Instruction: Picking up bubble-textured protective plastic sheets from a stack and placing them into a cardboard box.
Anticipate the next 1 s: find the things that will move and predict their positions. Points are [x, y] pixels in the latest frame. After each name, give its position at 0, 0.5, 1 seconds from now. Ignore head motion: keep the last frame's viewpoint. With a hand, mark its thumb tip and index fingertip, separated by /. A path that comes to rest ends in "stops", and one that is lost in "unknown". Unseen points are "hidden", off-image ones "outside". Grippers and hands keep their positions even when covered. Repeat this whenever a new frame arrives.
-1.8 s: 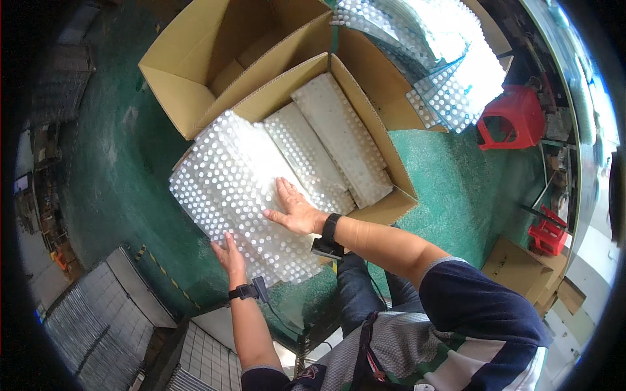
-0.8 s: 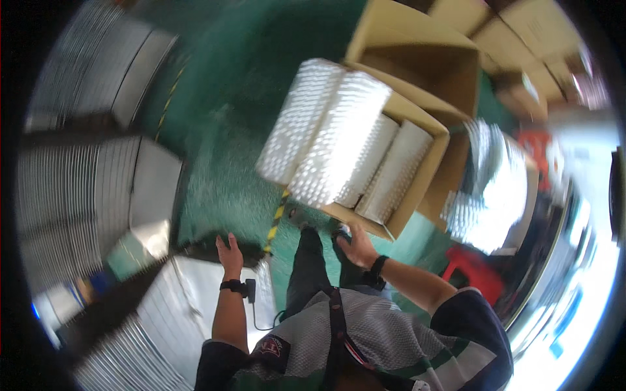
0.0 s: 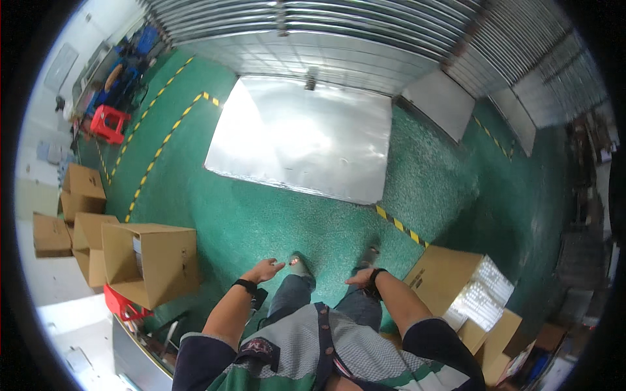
left hand: [286, 264]/[274, 261] [296, 210]/[294, 211] [301, 190]/[302, 193]
right hand: [344, 284]/[359, 286] [355, 197]/[349, 206] [373, 183]/[366, 180]

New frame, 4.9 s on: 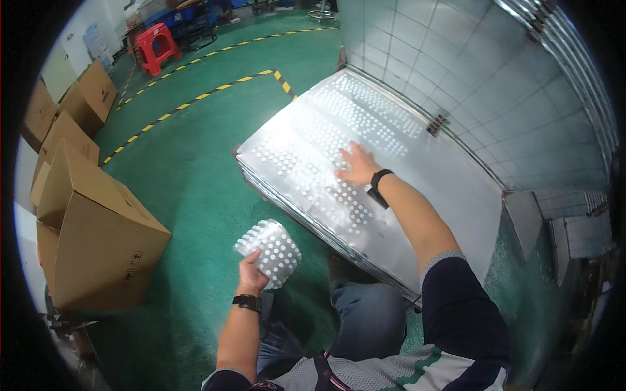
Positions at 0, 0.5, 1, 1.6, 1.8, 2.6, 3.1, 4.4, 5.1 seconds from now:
bundle of dotted plastic sheets: [269, 252] [276, 234] [267, 244] [278, 235] [280, 235] [282, 222] [287, 229] [279, 239] [269, 246]
large metal tray: [381, 176] [381, 176] [381, 176] [381, 176] [381, 176] [381, 176] [394, 135] [440, 72] [440, 72]
left hand: [257, 249]/[266, 241] [265, 229]/[275, 227] [242, 247]/[255, 237] [274, 234]/[278, 229] [277, 238]/[279, 233] [271, 214]/[280, 214] [278, 223]/[281, 221] [243, 230]/[267, 223] [239, 241]/[257, 236]
right hand: [332, 179]/[338, 153] [310, 235]/[315, 198] [342, 137]/[353, 119] [327, 203]/[333, 179] [312, 232]/[315, 203] [383, 255]/[379, 230] [462, 241]/[456, 227] [306, 243]/[298, 219] [348, 142]/[363, 127]

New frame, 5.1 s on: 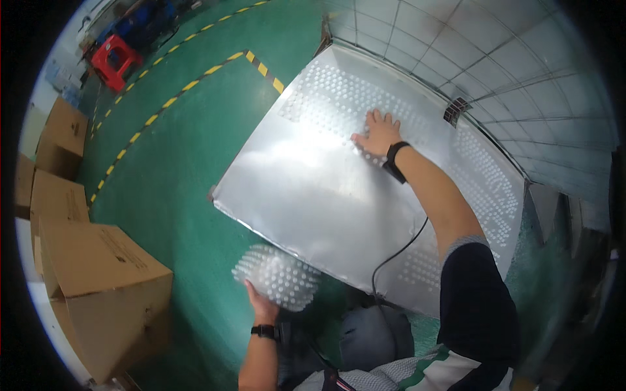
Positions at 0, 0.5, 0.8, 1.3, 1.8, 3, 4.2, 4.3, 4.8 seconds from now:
bundle of dotted plastic sheets: [278, 277] [281, 259] [278, 268] [274, 266] [281, 264] [270, 272] [269, 270] [275, 272] [264, 273]
left hand: [243, 280]/[262, 265] [253, 267]/[269, 254] [249, 265]/[270, 251] [239, 267]/[257, 255] [252, 267]/[267, 255] [228, 273]/[248, 259] [253, 267]/[267, 256] [251, 266]/[267, 255] [243, 276]/[263, 258]
right hand: [356, 139]/[372, 115] [310, 271]/[316, 234] [322, 277]/[302, 246] [451, 281]/[458, 233] [350, 224]/[362, 192] [458, 181]/[470, 158] [307, 255]/[315, 214] [298, 268]/[306, 227] [290, 312]/[275, 279]

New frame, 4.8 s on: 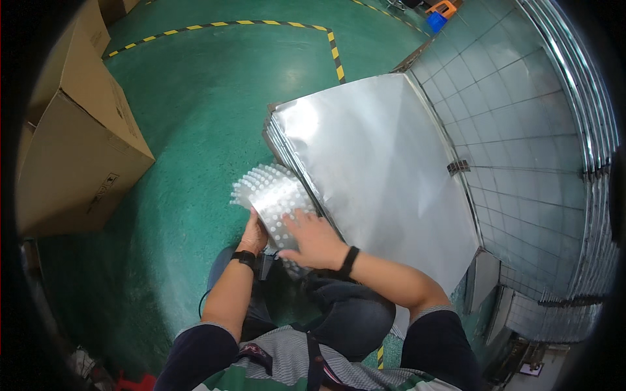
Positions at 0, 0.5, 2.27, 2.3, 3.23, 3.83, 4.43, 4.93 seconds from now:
bundle of dotted plastic sheets: [277, 207] [277, 202] [269, 205] [267, 206] [268, 201] [265, 206] [267, 189] [266, 197]
left hand: [251, 203]/[267, 199] [260, 191]/[272, 194] [237, 190]/[257, 186] [235, 190]/[256, 186] [226, 192]/[251, 179] [233, 189]/[260, 177] [239, 190]/[259, 186] unknown
right hand: [293, 247]/[295, 213] [367, 284]/[378, 258] [303, 217]/[321, 185] [304, 219]/[322, 185] [301, 214]/[303, 209] [301, 224]/[304, 208] [289, 240]/[285, 210] [388, 146]/[407, 138]

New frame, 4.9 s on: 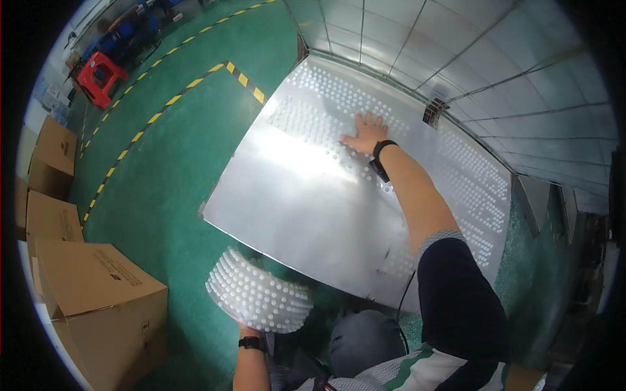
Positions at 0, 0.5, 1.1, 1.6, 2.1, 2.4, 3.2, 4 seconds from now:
right hand: [342, 140]/[360, 114] [306, 266]/[294, 232] [265, 263]/[263, 234] [291, 256]/[273, 239] [307, 287]/[294, 255] [426, 268]/[434, 223] [325, 276]/[311, 252] [327, 265]/[325, 231]

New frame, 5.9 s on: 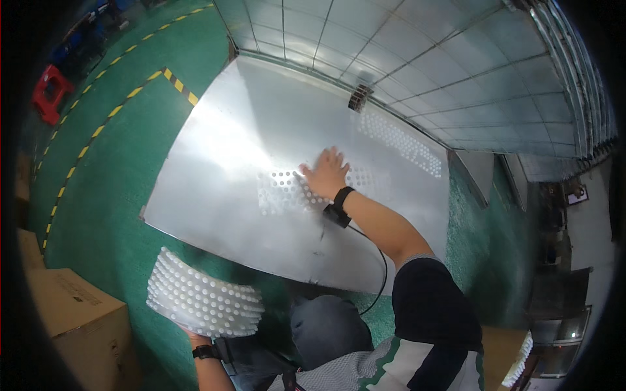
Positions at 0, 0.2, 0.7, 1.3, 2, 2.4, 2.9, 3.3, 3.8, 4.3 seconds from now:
bundle of dotted plastic sheets: hidden hidden hidden [207, 285] [205, 282] [203, 279] [187, 271] [226, 231] stops
right hand: [306, 167]/[330, 148] [349, 144]/[372, 132] [300, 198]/[319, 171] [267, 259]/[248, 238] [276, 221]/[288, 186] [274, 254]/[262, 235] [212, 293]/[207, 240] [232, 223]/[255, 188] [238, 220]/[257, 187] [243, 217]/[270, 182]

